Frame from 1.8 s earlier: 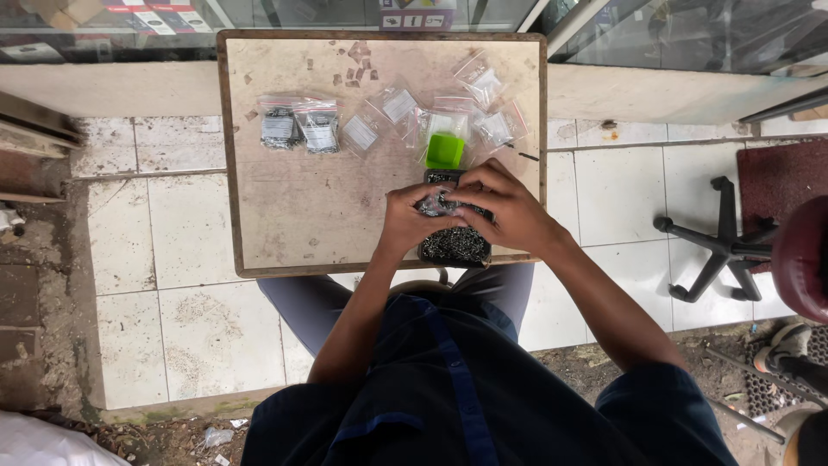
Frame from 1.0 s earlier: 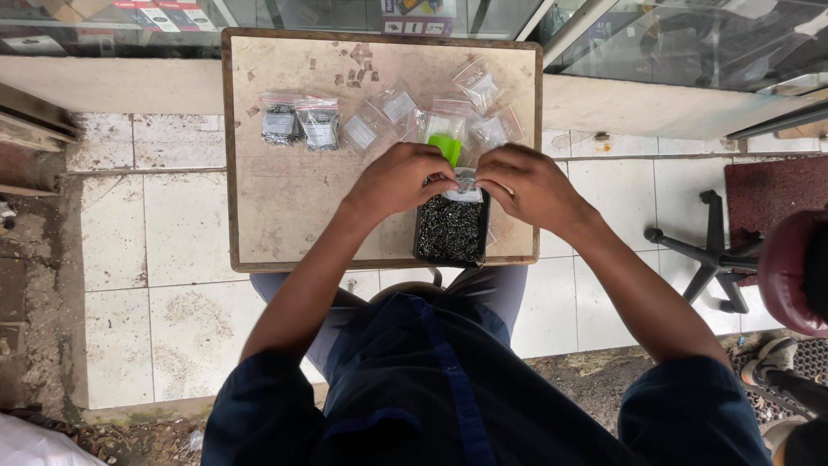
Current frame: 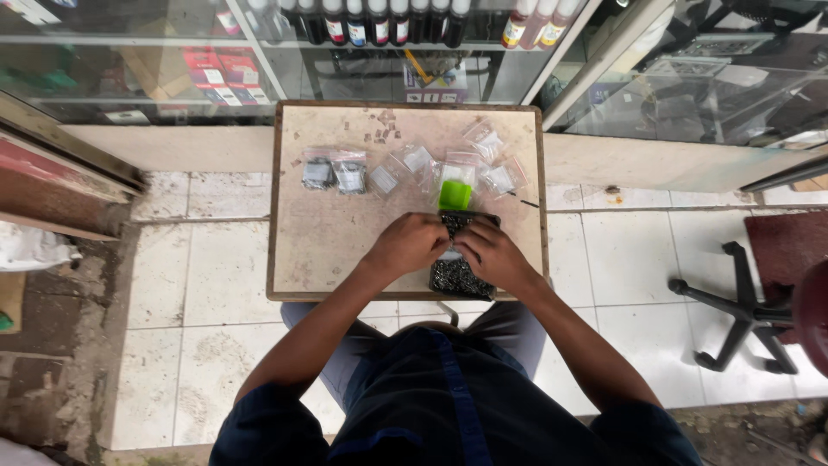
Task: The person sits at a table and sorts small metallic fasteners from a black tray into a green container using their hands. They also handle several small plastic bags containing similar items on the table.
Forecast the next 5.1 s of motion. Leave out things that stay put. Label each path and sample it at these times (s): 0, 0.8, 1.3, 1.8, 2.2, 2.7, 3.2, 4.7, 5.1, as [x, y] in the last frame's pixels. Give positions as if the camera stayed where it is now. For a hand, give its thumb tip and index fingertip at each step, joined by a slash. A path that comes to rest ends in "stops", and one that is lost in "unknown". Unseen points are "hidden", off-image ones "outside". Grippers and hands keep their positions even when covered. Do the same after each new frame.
small zip bag filled with metal fasteners: [450, 250] [447, 246] [438, 231] [444, 241] [449, 245] [371, 247] [298, 192] [324, 208] [324, 207]
left hand: [445, 242]/[438, 244] [448, 250]/[444, 248] [432, 237]/[428, 237] [441, 241]/[438, 243] [451, 243]/[446, 248] [387, 246]/[385, 246] [318, 195]/[298, 189] [325, 229]/[324, 227] [329, 233]/[328, 232]
right hand: [453, 241]/[453, 242] [454, 245]/[453, 247] [454, 234]/[451, 234] [451, 240]/[449, 241] [456, 241]/[454, 242] [470, 239]/[475, 230] [488, 246]/[487, 240] stops

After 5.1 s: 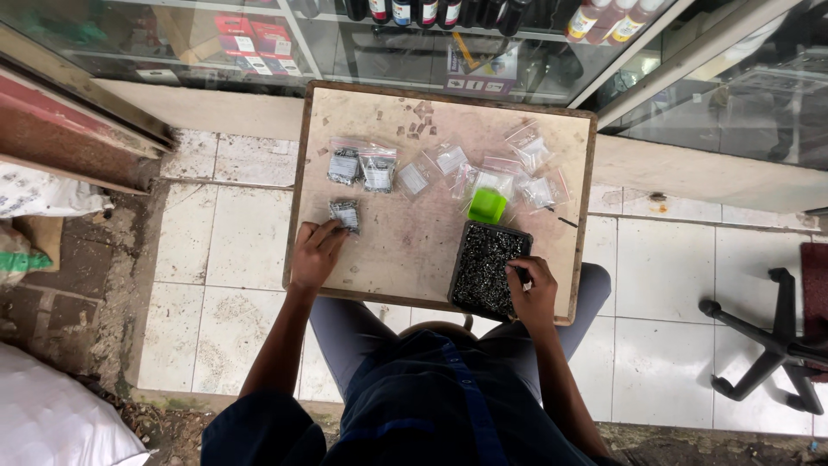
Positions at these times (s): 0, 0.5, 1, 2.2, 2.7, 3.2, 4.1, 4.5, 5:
small zip bag filled with metal fasteners: [344, 214] [344, 196] stops
empty clear zip bag with white label: [413, 179] [413, 179] [413, 179] [435, 265] [470, 261] [474, 262] [458, 286] [461, 280] [459, 278]
left hand: [347, 234]/[347, 232] [319, 160]/[320, 152] [435, 203]/[425, 181] [445, 266]/[440, 256] [475, 291]/[469, 274] [465, 278]/[465, 275] [468, 294]/[470, 283] [456, 284]/[471, 261] [448, 283]/[463, 263]
right hand: [511, 265]/[509, 262] [513, 264]/[509, 262] [506, 265]/[505, 262] [455, 272]/[453, 271] [467, 272]/[470, 272] [467, 272]/[469, 273] [459, 280]/[464, 267] [466, 269]/[468, 261] [451, 262]/[457, 250]

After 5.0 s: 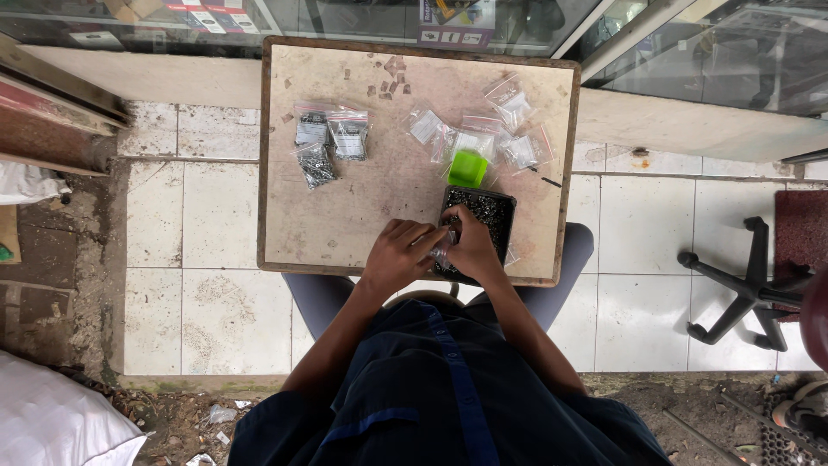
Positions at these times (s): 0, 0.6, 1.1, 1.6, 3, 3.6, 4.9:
empty clear zip bag with white label: [442, 246] [404, 231] [397, 232] [389, 234] stops
left hand: [432, 251]/[447, 230] [418, 238]/[413, 216] [446, 240]/[448, 213] [464, 250]/[468, 241] [465, 242]/[462, 230] [474, 240]/[469, 245] [459, 242]/[453, 248]
right hand: [434, 229]/[441, 216] [450, 231]/[457, 209] [483, 267]/[477, 229] [484, 237]/[477, 233] [498, 223]/[493, 214] [501, 226]/[496, 215] [473, 246]/[471, 243]

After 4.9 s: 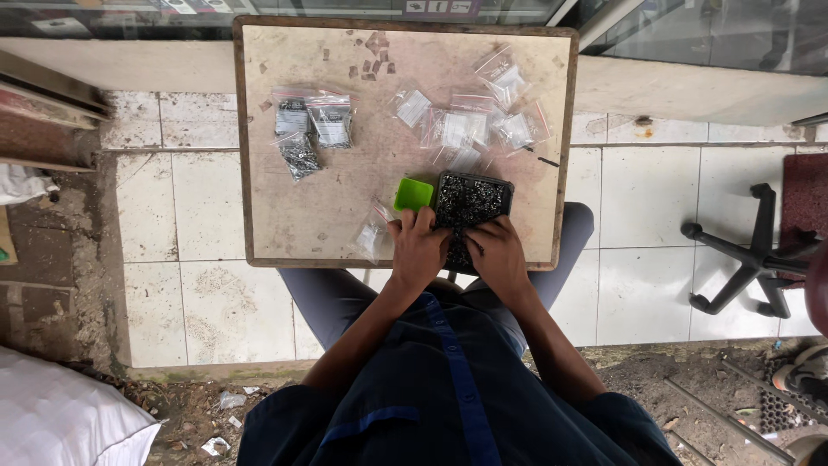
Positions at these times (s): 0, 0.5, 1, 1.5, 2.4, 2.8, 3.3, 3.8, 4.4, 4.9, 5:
left hand: [451, 232]/[445, 238] [453, 227]/[445, 234] [386, 172]/[383, 161] [417, 197]/[407, 184] [403, 205]/[402, 204] [441, 238]/[437, 230] [456, 236]/[447, 240] [406, 202]/[397, 200] [449, 234]/[441, 241] [410, 209]/[408, 204] [440, 232]/[436, 228]
right hand: [466, 235]/[463, 232] [473, 227]/[471, 220] [429, 210]/[433, 193] [463, 236]/[467, 222] [476, 220]/[477, 216] [450, 216]/[449, 198] [469, 234]/[466, 233] [447, 214]/[446, 196] [464, 241]/[468, 241] [454, 246]/[457, 242] [458, 242]/[462, 245]

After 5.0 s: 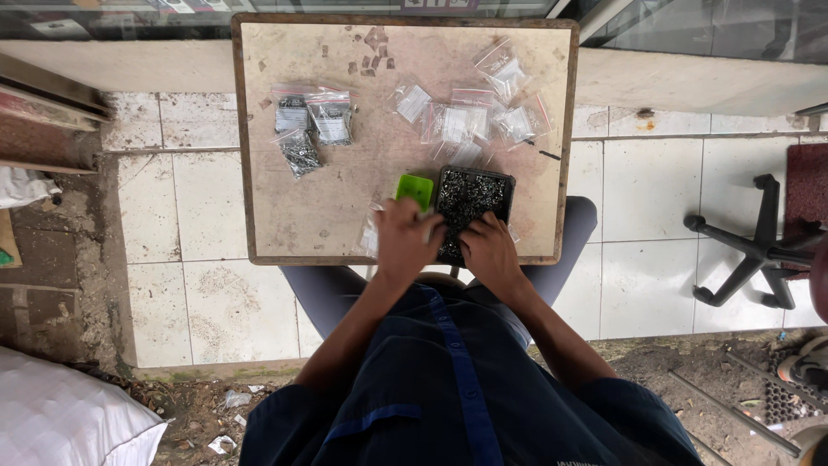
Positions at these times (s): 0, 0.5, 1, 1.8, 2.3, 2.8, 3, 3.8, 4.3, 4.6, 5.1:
left hand: [442, 227]/[438, 223] [454, 226]/[444, 234] [415, 194]/[411, 196] [449, 230]/[439, 234] [442, 219]/[434, 221] [449, 230]/[440, 235] [425, 205]/[419, 211] [451, 239]/[445, 237] [453, 251]/[442, 255] [447, 238]/[443, 235] [454, 226]/[443, 231]
right hand: [459, 237]/[463, 240] [469, 245]/[467, 239] [461, 221]/[458, 219] [465, 230]/[467, 232] [467, 214]/[468, 214] [459, 195]/[454, 184] [453, 232]/[457, 225] [466, 196]/[464, 198] [449, 186]/[448, 186] [457, 233]/[460, 229] [466, 223]/[467, 224]

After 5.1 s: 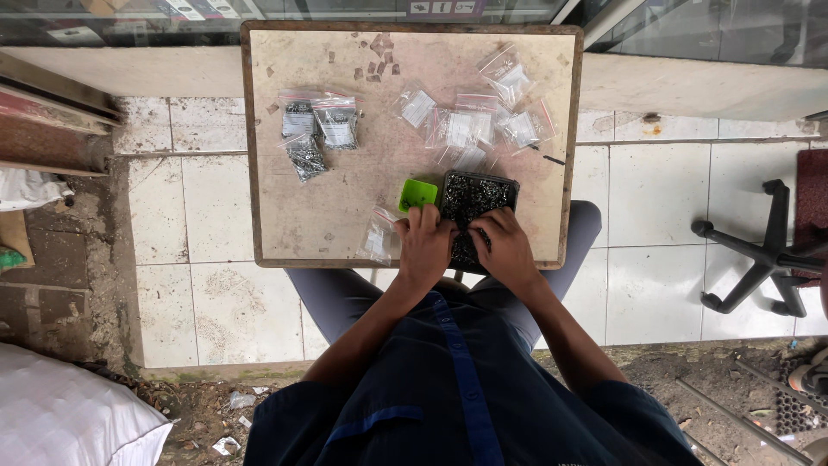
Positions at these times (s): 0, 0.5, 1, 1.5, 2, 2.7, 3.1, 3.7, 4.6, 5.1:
left hand: [458, 230]/[448, 234] [417, 192]/[408, 200] [411, 182]/[397, 196] [461, 242]/[452, 223] [460, 230]/[448, 236] [409, 197]/[402, 199] [456, 237]/[446, 227] [453, 221]/[441, 223] [456, 231]/[446, 240] [419, 206]/[409, 207]
right hand: [471, 227]/[471, 228] [472, 210]/[471, 210] [442, 198]/[440, 198] [468, 246]/[475, 223] [472, 243]/[480, 244] [455, 219]/[456, 214] [477, 220]/[476, 200] [478, 231]/[480, 231] [471, 236]/[473, 236] [463, 225]/[466, 227]

